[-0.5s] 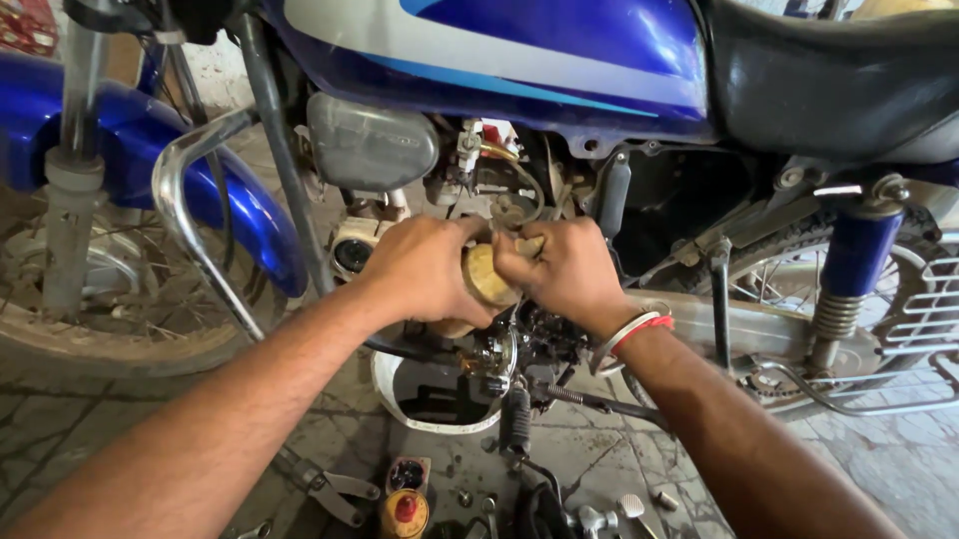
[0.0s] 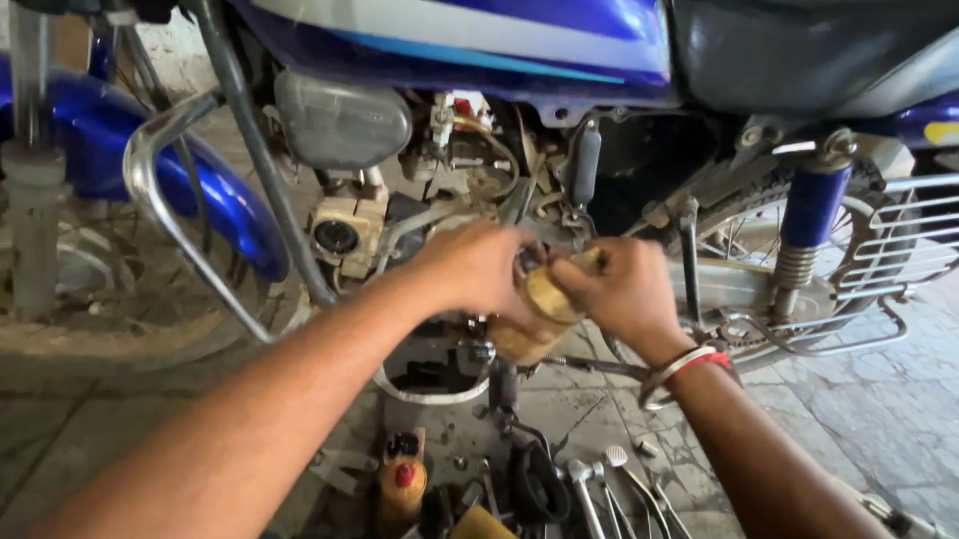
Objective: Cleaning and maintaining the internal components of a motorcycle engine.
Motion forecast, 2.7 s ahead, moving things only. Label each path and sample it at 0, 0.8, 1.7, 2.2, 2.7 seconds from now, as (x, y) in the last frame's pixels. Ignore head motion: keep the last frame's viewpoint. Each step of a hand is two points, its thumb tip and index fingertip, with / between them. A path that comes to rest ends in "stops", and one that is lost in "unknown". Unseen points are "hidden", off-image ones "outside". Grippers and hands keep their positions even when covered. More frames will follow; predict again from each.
dirty amber plastic bottle: (535, 316) (554, 438) outside hidden hidden
yellow cut-open plastic container: (479, 526) (479, 526) (435, 410) (381, 318) (373, 329)
left hand: (546, 348)/(541, 260) (439, 526)/(434, 490) (451, 413)/(440, 391) (401, 308)/(398, 291) (388, 317)/(385, 303)
right hand: (559, 259)/(582, 268) (538, 397)/(571, 381) outside unknown

